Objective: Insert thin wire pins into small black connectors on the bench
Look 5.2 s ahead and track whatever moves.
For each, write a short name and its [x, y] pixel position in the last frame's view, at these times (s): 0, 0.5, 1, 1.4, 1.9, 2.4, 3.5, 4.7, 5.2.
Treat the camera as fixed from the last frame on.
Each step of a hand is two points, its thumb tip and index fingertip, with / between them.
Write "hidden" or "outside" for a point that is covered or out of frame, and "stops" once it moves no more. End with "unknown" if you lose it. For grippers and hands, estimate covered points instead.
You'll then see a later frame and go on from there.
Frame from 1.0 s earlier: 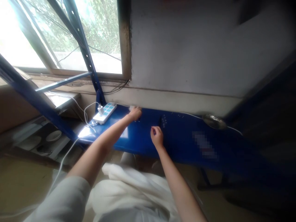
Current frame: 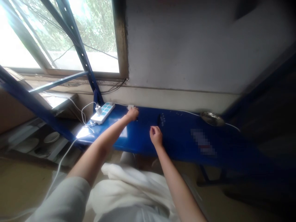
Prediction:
small black connector: hidden hidden hidden [158, 120] [158, 122] [154, 122] [151, 120] stops
thin silver wire pin: hidden hidden hidden [162, 124] [162, 126] [162, 125] [154, 122] [152, 121] [151, 121]
left hand: [136, 116]/[137, 117] [136, 116]/[137, 117] [137, 116]/[139, 115] [153, 125]/[159, 119] [155, 125]/[159, 122] [155, 123]/[155, 123] [149, 119]/[150, 120] [148, 121]/[153, 116] [149, 117]/[150, 118]
right hand: [152, 129]/[150, 128] [152, 129]/[150, 128] [153, 129]/[151, 128] [159, 128]/[158, 126] [163, 128]/[164, 126] [162, 126]/[163, 125] [154, 124]/[154, 125] [151, 122]/[153, 123] [152, 123]/[152, 122]

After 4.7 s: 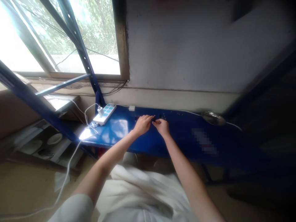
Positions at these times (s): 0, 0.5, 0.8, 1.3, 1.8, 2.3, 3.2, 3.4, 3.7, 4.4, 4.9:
small black connector: [153, 119] [151, 120] [145, 115] [142, 118] [141, 119] [142, 119] [142, 119] [142, 119] [142, 119] [142, 119] hidden
small black connector: hidden hidden hidden hidden hidden hidden [160, 120] [160, 120] [159, 121] [153, 123] [150, 117]
left hand: [150, 121]/[154, 117] [150, 118]/[152, 118] [144, 115]/[145, 116] [141, 116]/[142, 117] [140, 116]/[142, 117] [141, 117]/[141, 117] [156, 123]/[160, 117] [159, 125]/[162, 118] [159, 124]/[160, 120] [152, 123]/[152, 123] [150, 118]/[149, 116]
right hand: [153, 122]/[154, 123] [154, 123]/[154, 122] [154, 126]/[154, 122] [154, 127]/[152, 125] [155, 127]/[153, 126] [155, 127]/[153, 126] [162, 128]/[161, 125] [162, 128]/[161, 125] [162, 128]/[161, 125] [159, 127]/[160, 124] [158, 125]/[158, 124]

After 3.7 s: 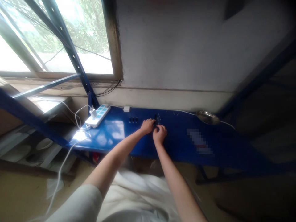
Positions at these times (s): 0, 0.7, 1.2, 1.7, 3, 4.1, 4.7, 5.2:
small black connector: [154, 122] [147, 124] [144, 118] [142, 116] [143, 118] [139, 120] stops
thin silver wire pin: hidden [159, 123] [156, 125] [150, 117] hidden hidden hidden hidden
left hand: [154, 125]/[155, 121] [147, 124]/[147, 124] [144, 120]/[143, 117] [142, 116]/[141, 116] [143, 118]/[143, 118] [138, 119]/[141, 119] [139, 120]/[141, 117] [152, 124]/[157, 115]
right hand: [157, 129]/[156, 126] [154, 128]/[155, 125] [153, 126]/[154, 125] [154, 119]/[154, 119] [160, 126]/[160, 122] [161, 129]/[159, 126] stops

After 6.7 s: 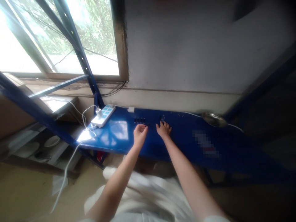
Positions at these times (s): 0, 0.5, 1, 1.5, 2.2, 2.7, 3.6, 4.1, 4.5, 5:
small black connector: [148, 126] [149, 119] [148, 118] [153, 118] [153, 117] [148, 119] stops
thin silver wire pin: [162, 121] [158, 116] [155, 118] [158, 117] hidden hidden hidden hidden hidden hidden
left hand: [147, 127]/[145, 127] [148, 121]/[146, 121] [146, 119]/[145, 119] [152, 117]/[150, 117] [152, 117]/[154, 117] [148, 118]/[149, 119] [147, 119]/[148, 118] [155, 118]/[157, 115] [160, 122]/[163, 113] [160, 119]/[160, 120]
right hand: [158, 125]/[160, 122] [163, 118]/[162, 118] [161, 117]/[160, 119] [161, 115]/[161, 115] [164, 125]/[166, 116] [167, 130]/[165, 123] stops

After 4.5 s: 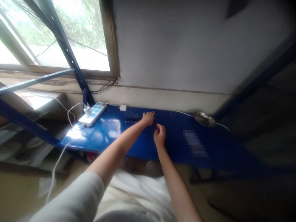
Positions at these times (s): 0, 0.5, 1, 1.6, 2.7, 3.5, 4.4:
small black connector: [152, 117] [152, 117] [142, 116] [134, 119] [138, 118] [144, 117] [142, 118]
thin silver wire pin: hidden hidden hidden [153, 115] [145, 116] [146, 116] hidden
left hand: [152, 121]/[155, 112] [151, 118]/[151, 119] [142, 118]/[140, 117] [133, 118]/[133, 120] [136, 120]/[135, 120] [142, 119]/[141, 118] [142, 118]/[143, 118]
right hand: [158, 130]/[156, 124] [158, 130]/[156, 124] [149, 124]/[151, 120] [151, 119]/[151, 117] [151, 114]/[149, 116] [149, 114]/[147, 114] [155, 126]/[155, 124]

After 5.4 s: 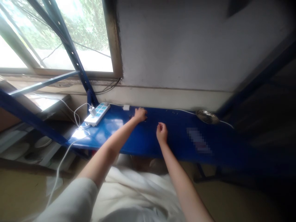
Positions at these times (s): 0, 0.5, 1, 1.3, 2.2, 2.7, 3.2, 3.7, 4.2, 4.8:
left hand: [147, 117]/[147, 114] [132, 125]/[132, 128] [130, 125]/[131, 128] [130, 125]/[131, 128] [130, 125]/[131, 128] [130, 125]/[131, 129] [144, 123]/[144, 119] [149, 119]/[147, 117] [148, 120]/[146, 118] [146, 119]/[144, 126]
right hand: [159, 125]/[158, 123] [159, 125]/[158, 123] [160, 126]/[159, 124] [160, 126]/[159, 124] [148, 124]/[149, 123] [145, 122]/[146, 122] [146, 124]/[146, 126] [153, 116]/[152, 117] [152, 117]/[152, 119] [152, 118]/[152, 120]

